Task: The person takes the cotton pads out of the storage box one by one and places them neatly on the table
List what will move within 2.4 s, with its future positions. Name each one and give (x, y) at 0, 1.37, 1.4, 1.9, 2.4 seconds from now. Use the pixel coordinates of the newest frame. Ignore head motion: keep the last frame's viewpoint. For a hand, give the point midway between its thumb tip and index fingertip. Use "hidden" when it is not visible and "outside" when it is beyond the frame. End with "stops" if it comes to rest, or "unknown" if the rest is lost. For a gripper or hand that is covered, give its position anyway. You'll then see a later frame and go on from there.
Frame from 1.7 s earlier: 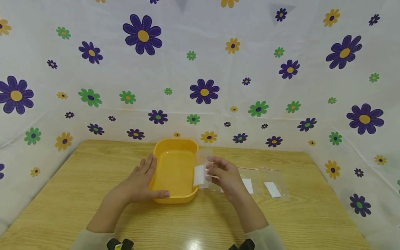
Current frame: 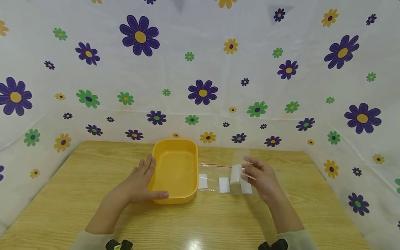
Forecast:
white cotton pad in clear plastic bag: (236, 173) (277, 176) (277, 176) (290, 183) (292, 185)
right hand: (236, 160) (273, 161) (274, 161) (282, 165) (287, 169)

